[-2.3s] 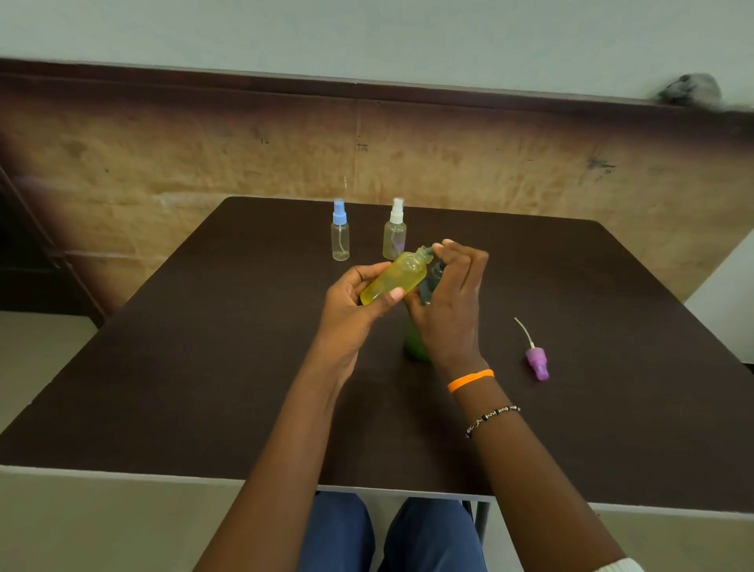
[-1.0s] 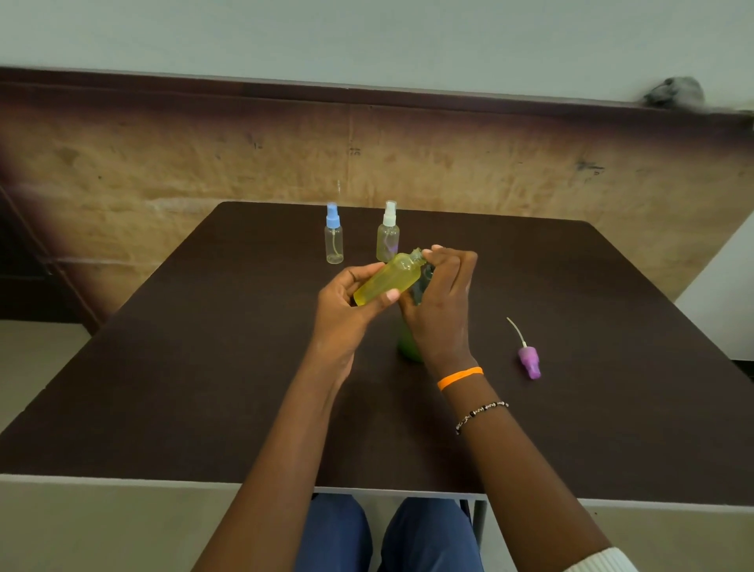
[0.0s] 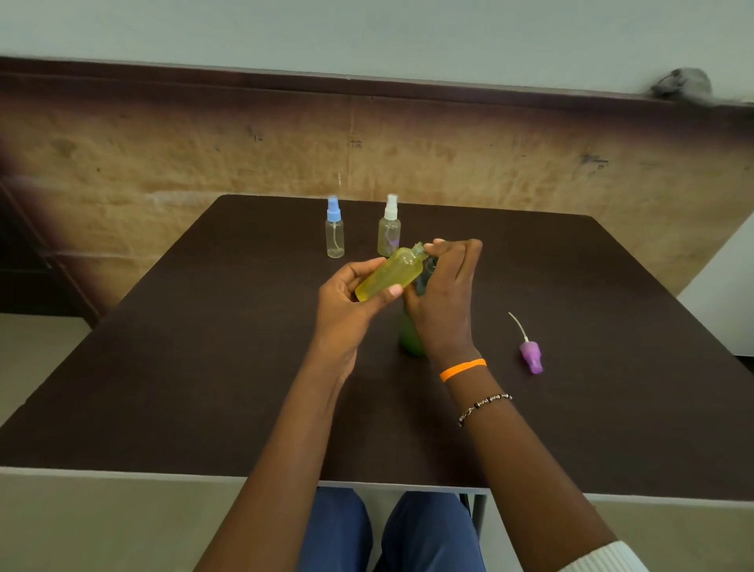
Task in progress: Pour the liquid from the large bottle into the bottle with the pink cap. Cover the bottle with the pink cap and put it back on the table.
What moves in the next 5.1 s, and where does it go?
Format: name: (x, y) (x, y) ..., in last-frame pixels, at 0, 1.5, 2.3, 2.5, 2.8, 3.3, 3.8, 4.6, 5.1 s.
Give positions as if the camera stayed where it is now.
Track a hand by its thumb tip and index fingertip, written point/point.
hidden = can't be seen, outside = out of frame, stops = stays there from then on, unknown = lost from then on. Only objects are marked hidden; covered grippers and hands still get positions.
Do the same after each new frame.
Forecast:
small bottle of yellow liquid: (391, 274) (389, 305) (404, 332) (403, 336) (404, 337) (405, 339) (402, 337) (398, 330) (390, 312)
pink spray cap: (531, 356) hidden (527, 322) (554, 288) (503, 263) (442, 299) (435, 287) (435, 286) (427, 259)
large green pump bottle: (411, 318) (430, 317) stops
left hand: (401, 289)/(388, 261) (395, 313)/(392, 287) (408, 339)/(407, 311) (409, 346)/(407, 315) (408, 351)/(409, 318) (409, 348)/(414, 315) (409, 342)/(413, 309) (401, 338)/(405, 301) (395, 316)/(398, 274)
right hand: (408, 274)/(426, 244) (488, 316)/(495, 291) (516, 317)/(516, 317) (549, 271)/(541, 288) (497, 247)/(498, 263) (439, 316)/(422, 297) (418, 302)/(431, 293) (410, 304)/(426, 304) (404, 278)/(432, 270)

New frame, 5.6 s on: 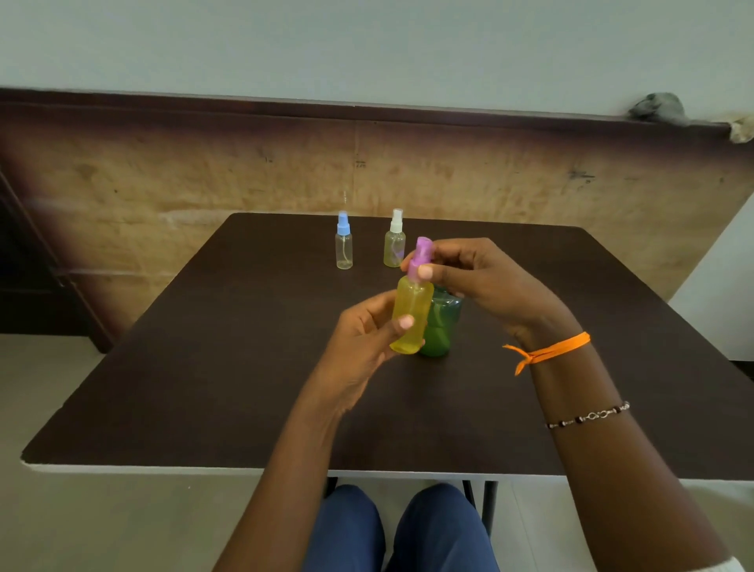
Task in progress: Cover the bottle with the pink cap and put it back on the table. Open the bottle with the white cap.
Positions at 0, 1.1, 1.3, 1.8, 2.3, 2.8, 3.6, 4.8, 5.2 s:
small bottle of yellow liquid: (411, 313) (402, 295) (402, 270) (449, 226) (435, 248) (435, 240) stops
pink spray cap: (421, 256) (423, 251) (426, 226) (468, 192) (439, 220) stops
large green pump bottle: (442, 318) (442, 318) (442, 318) (442, 318) (442, 318) (442, 318) (487, 316) stops
clear bottle with purple print: (394, 249) (394, 249) (394, 249) (394, 249) (394, 249) (394, 249) (394, 249) (389, 262) (399, 264)
white spray cap: (396, 221) (396, 221) (396, 221) (396, 221) (396, 221) (396, 221) (396, 221) (397, 231) (416, 227)
left hand: (422, 317)/(420, 290) (424, 300)/(416, 268) (425, 277)/(410, 242) (394, 273)/(395, 264) (396, 274)/(401, 265) (404, 300)/(412, 281) (449, 322)/(456, 300) (367, 281)/(371, 255) (401, 270)/(393, 247)
right hand: (417, 274)/(402, 269) (403, 265)/(411, 273) (399, 266)/(406, 245) (448, 216)/(457, 208) (434, 242)/(442, 234) (466, 275)/(455, 247) (484, 338)/(526, 297) (377, 258)/(393, 255) (380, 262)/(402, 258)

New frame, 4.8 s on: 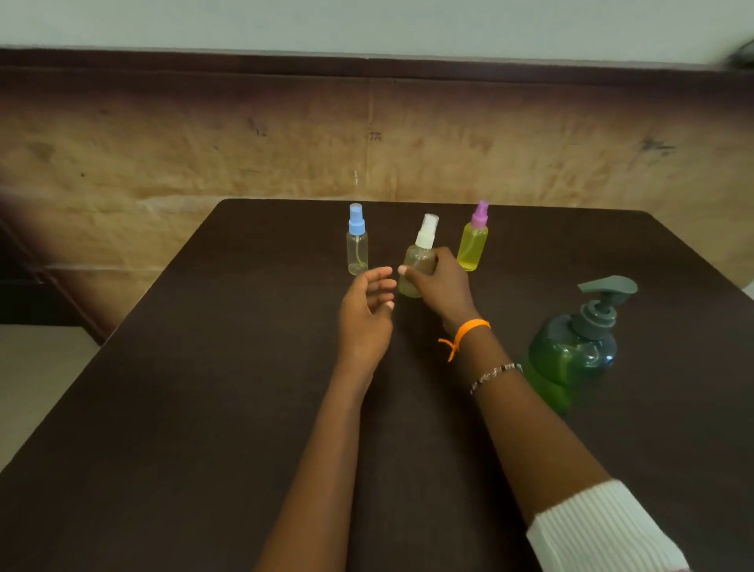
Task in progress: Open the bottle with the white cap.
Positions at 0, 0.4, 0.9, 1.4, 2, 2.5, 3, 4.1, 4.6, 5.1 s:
clear bottle with purple print: (416, 270) (439, 293) (474, 335) (517, 390) (523, 374) (502, 378) (506, 398) (490, 377) (506, 379) (512, 383)
white spray cap: (426, 231) (470, 243) (568, 285) (607, 294) (593, 276) (571, 309) (587, 343) outside (614, 392) (605, 407)
left hand: (390, 303)/(395, 269) (444, 305)/(432, 270) (519, 356)/(481, 304) (536, 387)/(552, 366) (550, 377)/(537, 348) (556, 383)/(520, 326) (537, 397)/(543, 366) (512, 387)/(508, 340) (528, 385)/(520, 339) (535, 387)/(530, 347)
right hand: (400, 266)/(421, 260) (414, 293)/(443, 282) (507, 251)/(521, 315) (512, 290)/(540, 348) (505, 282)/(517, 285) (487, 312)/(541, 330) (553, 358)/(544, 335) outside (604, 382)/(611, 373) (640, 375)/(644, 362)

